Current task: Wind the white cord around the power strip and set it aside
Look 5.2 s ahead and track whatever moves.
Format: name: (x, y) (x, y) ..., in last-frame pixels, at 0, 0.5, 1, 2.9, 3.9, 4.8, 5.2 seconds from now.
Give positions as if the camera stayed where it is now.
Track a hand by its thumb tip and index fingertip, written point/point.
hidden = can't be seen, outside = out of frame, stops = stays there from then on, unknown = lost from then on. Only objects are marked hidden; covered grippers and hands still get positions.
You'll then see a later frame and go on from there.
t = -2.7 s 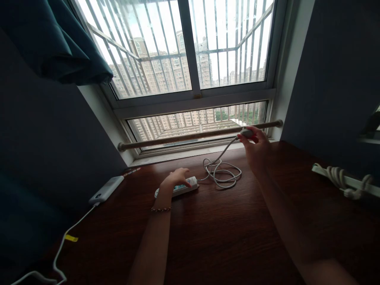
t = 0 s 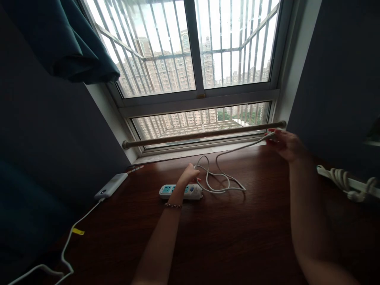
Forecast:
white power strip with blue sockets and cord: (180, 191) (181, 191) (180, 192) (184, 191) (171, 154) (173, 151) (209, 170)
left hand: (200, 170)/(197, 166) (203, 172)/(200, 176) (224, 170)/(221, 171) (180, 198)/(184, 186) (166, 147)/(180, 149) (172, 165)/(166, 146) (195, 177)/(206, 160)

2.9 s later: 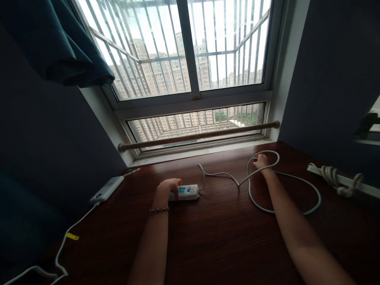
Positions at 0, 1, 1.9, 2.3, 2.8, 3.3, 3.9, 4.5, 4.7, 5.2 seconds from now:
white power strip with blue sockets and cord: (180, 192) (167, 155) (167, 153) (204, 171) (204, 151) (199, 157) (228, 193) (223, 164) (213, 152) (201, 159)
left hand: (177, 199)/(181, 188) (161, 149)/(176, 150) (168, 167)/(162, 148) (191, 178)/(200, 161) (199, 170)/(194, 151) (192, 171)/(190, 156) (209, 190)/(222, 179) (211, 184)/(210, 164) (210, 171)/(206, 159) (198, 171)/(192, 160)

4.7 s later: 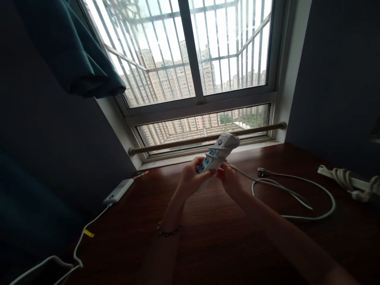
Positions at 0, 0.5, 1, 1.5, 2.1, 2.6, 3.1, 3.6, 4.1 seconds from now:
white power strip with blue sockets and cord: (217, 154) (206, 161) (222, 181) (240, 194) (204, 152) (201, 152) (215, 163) (233, 190) (236, 163)
left hand: (215, 173)/(210, 162) (203, 173)/(197, 162) (210, 184)/(217, 173) (223, 195)/(230, 174) (200, 155)/(215, 156) (207, 163)/(203, 162) (204, 173)/(205, 159) (212, 181)/(227, 174) (223, 184)/(220, 161)
right hand: (219, 160)/(213, 164) (206, 173)/(211, 169) (221, 176)/(221, 175) (232, 157)/(231, 166) (228, 153)/(221, 151) (217, 164)/(214, 163) (220, 169)/(222, 175) (228, 164)/(231, 169) (221, 157)/(216, 163)

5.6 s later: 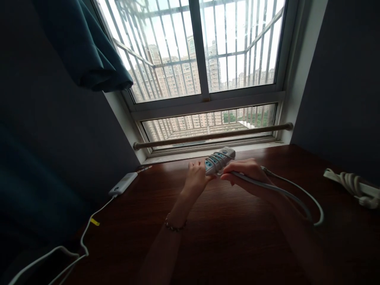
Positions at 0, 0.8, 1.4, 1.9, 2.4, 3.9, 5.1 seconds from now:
white power strip with blue sockets and cord: (218, 161) (235, 159) (203, 150) (229, 169) (225, 164) (220, 142) (217, 158)
left hand: (216, 175)/(209, 163) (223, 179)/(219, 155) (203, 161)/(191, 149) (225, 179)/(223, 180) (220, 166)/(222, 175) (212, 161)/(208, 155) (214, 162)/(219, 168)
right hand: (224, 179)/(225, 180) (226, 158)/(223, 163) (218, 169)/(221, 172) (233, 171)/(243, 184) (245, 177)/(249, 191) (234, 150)/(231, 153) (226, 181)/(231, 183)

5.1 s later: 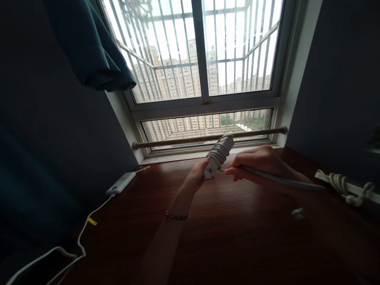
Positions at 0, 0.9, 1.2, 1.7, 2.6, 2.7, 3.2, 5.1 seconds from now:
white power strip with blue sockets and cord: (218, 156) (238, 146) (197, 144) (208, 153) (259, 191) (267, 197) (226, 148) (218, 149)
left hand: (215, 161)/(219, 167) (211, 168)/(213, 156) (188, 152)/(193, 152) (201, 156)/(208, 157) (242, 212)/(247, 199) (241, 218)/(248, 207) (220, 174)/(228, 165) (229, 177)/(217, 170)
right hand: (228, 175)/(232, 177) (223, 148)/(220, 155) (235, 153)/(230, 153) (242, 165)/(241, 167) (227, 188)/(233, 182) (225, 186)/(233, 181) (238, 151)/(231, 157) (232, 171)/(231, 162)

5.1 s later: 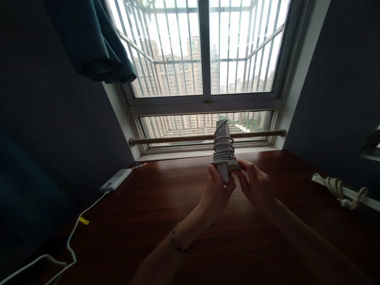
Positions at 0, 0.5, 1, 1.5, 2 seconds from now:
white power strip with blue sockets and cord: (223, 150) (232, 157) (242, 164) (260, 194) (334, 202)
left hand: (234, 178)/(221, 170) (234, 174)/(228, 171) (242, 183)/(240, 178) (265, 242)/(261, 219) outside/(233, 265)
right hand: (236, 173)/(237, 163) (233, 167)/(243, 152) (247, 177)/(243, 177) (270, 210)/(263, 201) (358, 225)/(344, 203)

